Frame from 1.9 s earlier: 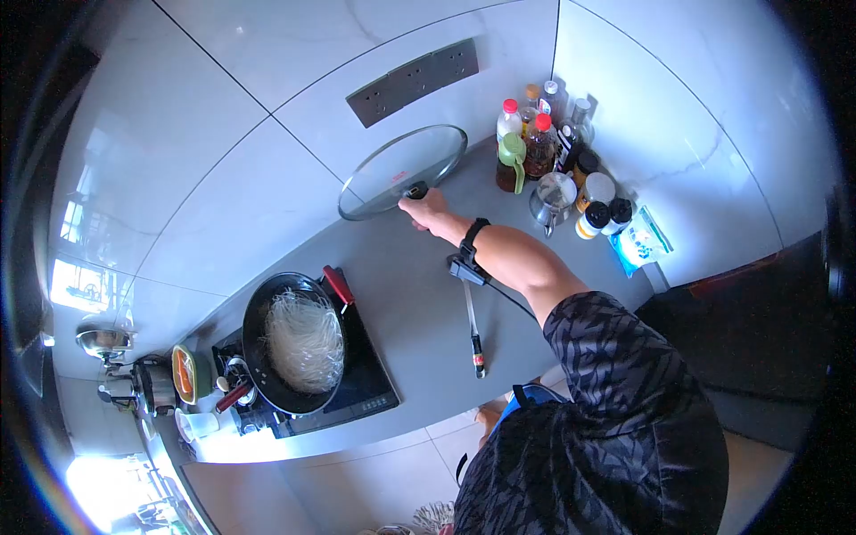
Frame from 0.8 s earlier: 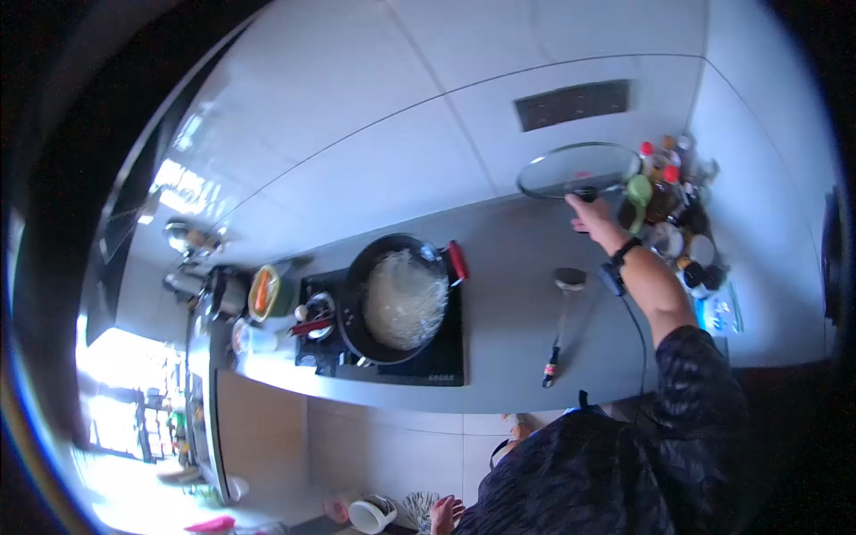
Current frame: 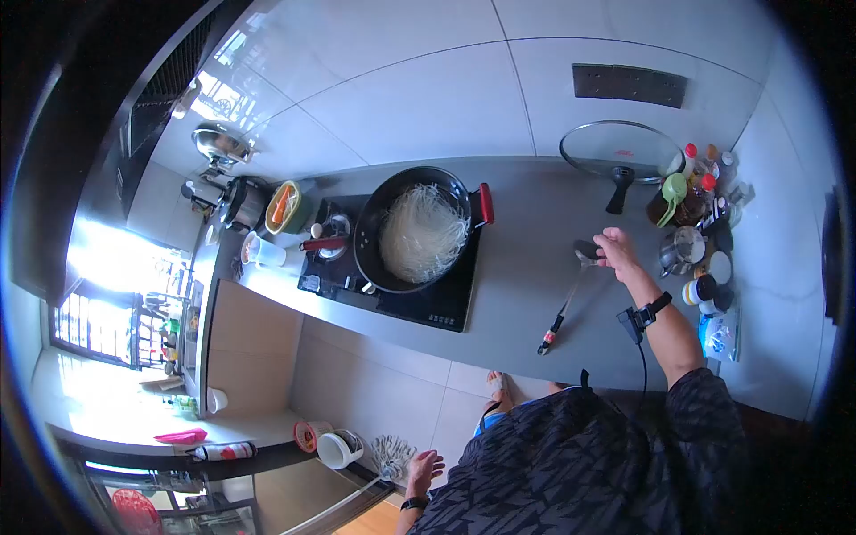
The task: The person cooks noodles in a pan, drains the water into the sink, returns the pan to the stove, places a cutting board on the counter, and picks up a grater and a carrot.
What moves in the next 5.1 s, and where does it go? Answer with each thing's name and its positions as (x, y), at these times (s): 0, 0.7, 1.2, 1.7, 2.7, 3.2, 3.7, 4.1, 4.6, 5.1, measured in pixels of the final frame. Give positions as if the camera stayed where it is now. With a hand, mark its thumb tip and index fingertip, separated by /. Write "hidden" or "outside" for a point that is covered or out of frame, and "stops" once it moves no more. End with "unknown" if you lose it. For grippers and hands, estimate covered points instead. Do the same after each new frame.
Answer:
clear plastic measuring jug: (265, 251) (265, 251) (265, 251) (265, 251) (261, 255) (256, 198) (329, 185) (317, 187) stops
left hand: (435, 452)/(438, 451) (410, 471)/(414, 470) (387, 495)/(390, 494) (346, 469)/(350, 471) (245, 379)/(246, 379) (250, 365)/(252, 366) (247, 371)/(249, 372) (245, 366)/(248, 367) (198, 292)/(201, 291) (198, 242)/(205, 241)
right hand: (596, 237)/(602, 232) (521, 329)/(523, 328) (401, 396)/(408, 396) (323, 346)/(329, 345) (243, 272)/(244, 265) (233, 219)/(242, 216) (308, 192)/(317, 189) (298, 194)/(305, 179) (249, 244)/(252, 235) (253, 308)/(259, 305)

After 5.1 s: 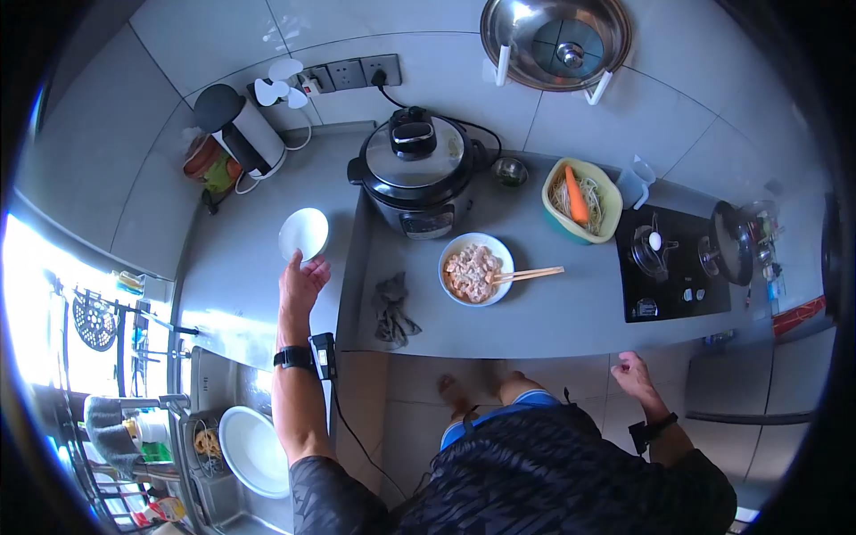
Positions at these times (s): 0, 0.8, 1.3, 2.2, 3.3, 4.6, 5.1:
bowl of raw meat with chopsticks: (476, 270) (476, 270) (491, 275) (531, 283) stops
small white bowl: (305, 234) (292, 214) stops
dark grey rag: (393, 309) (398, 308) (384, 287) stops
left hand: (298, 253)/(311, 252) (394, 311)/(390, 297) (386, 277)/(383, 264) (384, 78)/(369, 76) (364, 114)/(358, 114) (399, 301)/(398, 305) (401, 320)/(401, 324)
right hand: (614, 367)/(622, 356) (509, 293)/(502, 289) (508, 296)/(505, 291) (551, 339)/(548, 342) (539, 326)/(537, 330) (582, 316)/(584, 315) (562, 306)/(558, 306)

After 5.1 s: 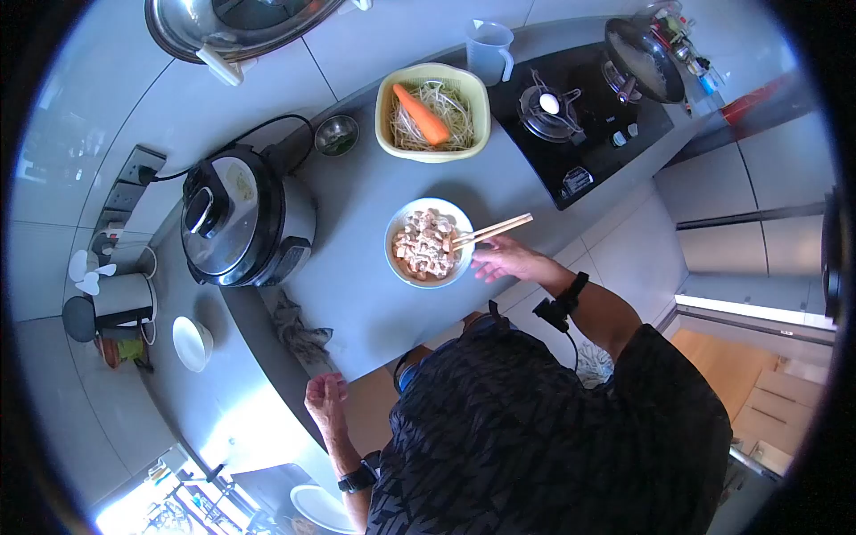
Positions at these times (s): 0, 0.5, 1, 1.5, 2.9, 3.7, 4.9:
bowl of raw meat with chopsticks: (429, 243) (454, 234) (563, 171) (568, 165) (576, 164) stops
peeled carrot: (421, 115) (421, 115) (421, 115) (421, 115) (434, 122) (385, 175) (372, 216)
small bean sprout piece: hidden hidden hidden hidden hidden (384, 188) (312, 328)
left hand: (329, 377)/(333, 377) (330, 385)/(331, 384) (335, 372)/(336, 372) (334, 369)/(337, 369) (337, 403)/(340, 405) (336, 434)/(339, 434) (313, 334)/(328, 329)
right hand: (473, 255)/(472, 249) (486, 249)/(480, 236) (578, 200)/(572, 189) (580, 194)/(570, 194) (471, 115)/(452, 139) (422, 164)/(398, 195) (413, 211)/(397, 229)

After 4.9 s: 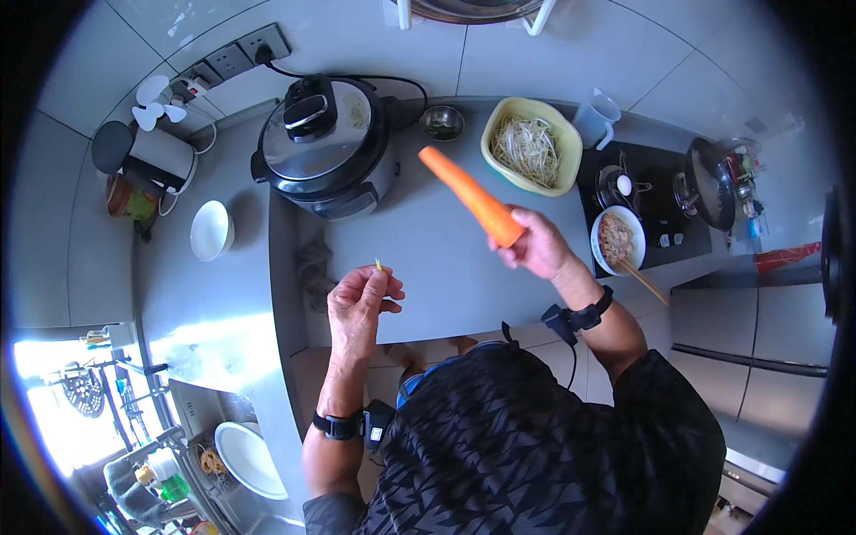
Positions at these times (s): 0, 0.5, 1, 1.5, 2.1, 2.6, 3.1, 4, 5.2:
peeled carrot: (472, 198) (527, 154) (551, 176) stops
small bean sprout piece: (379, 265) (311, 313) hidden hidden hidden hidden hidden hidden hidden
left hand: (380, 270)/(392, 273) (314, 316)/(317, 318) (247, 404)/(249, 402) (430, 313)/(433, 314) (330, 345)/(331, 340) (239, 472)/(242, 468) outside outside unknown
right hand: (518, 208)/(492, 219) (536, 170)/(545, 161) (561, 204)/(563, 196) (439, 314)/(431, 303) (588, 151)/(587, 144) (482, 253)/(481, 254) (378, 381)/(383, 377) (343, 416)/(348, 414) unknown

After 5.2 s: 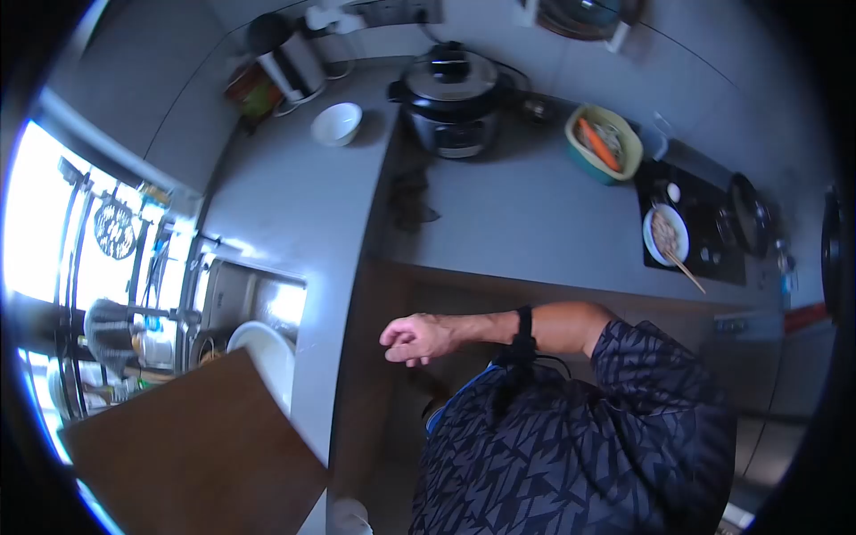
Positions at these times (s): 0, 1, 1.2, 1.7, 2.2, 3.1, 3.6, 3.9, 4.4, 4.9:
wooden cutting board: hidden (538, 241) (542, 236) (552, 227) (559, 218) (497, 230) stops
steel grater with metal handle: (132, 391) (132, 391) (132, 391) (132, 391) (132, 391) (132, 391) (132, 391) (123, 390) (112, 393) (130, 386)

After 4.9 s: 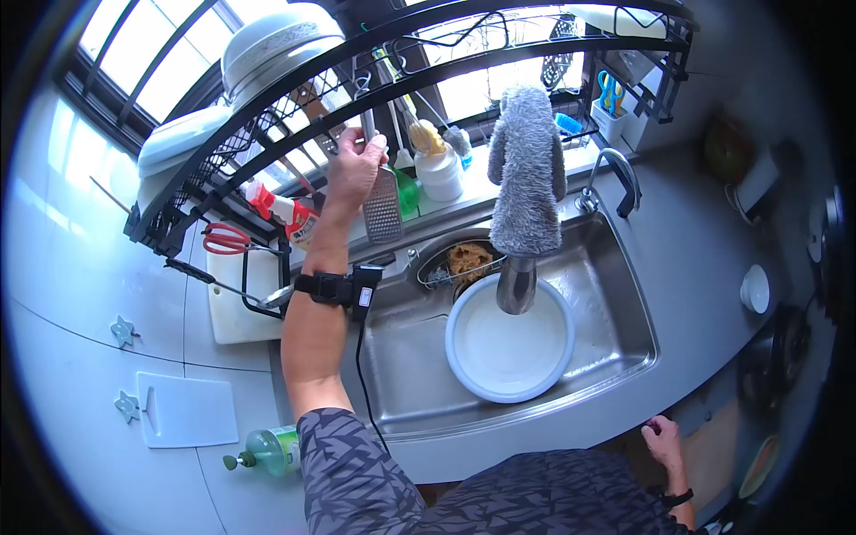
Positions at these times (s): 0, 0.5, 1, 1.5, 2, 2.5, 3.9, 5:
steel grater with metal handle: (379, 187) (326, 224) (338, 250) (330, 277) (329, 275) (325, 227) (268, 231) (268, 231)
wooden grater with metal plate: (321, 118) (321, 118) (321, 118) (321, 118) (321, 118) (321, 118) (322, 143) (326, 155)
left hand: (380, 137)/(379, 136) (311, 180)/(312, 181) (323, 215)/(322, 213) (311, 256)/(301, 248) (307, 246)/(298, 244) (373, 249)/(368, 248) (330, 143)/(325, 144) (311, 139)/(312, 135)

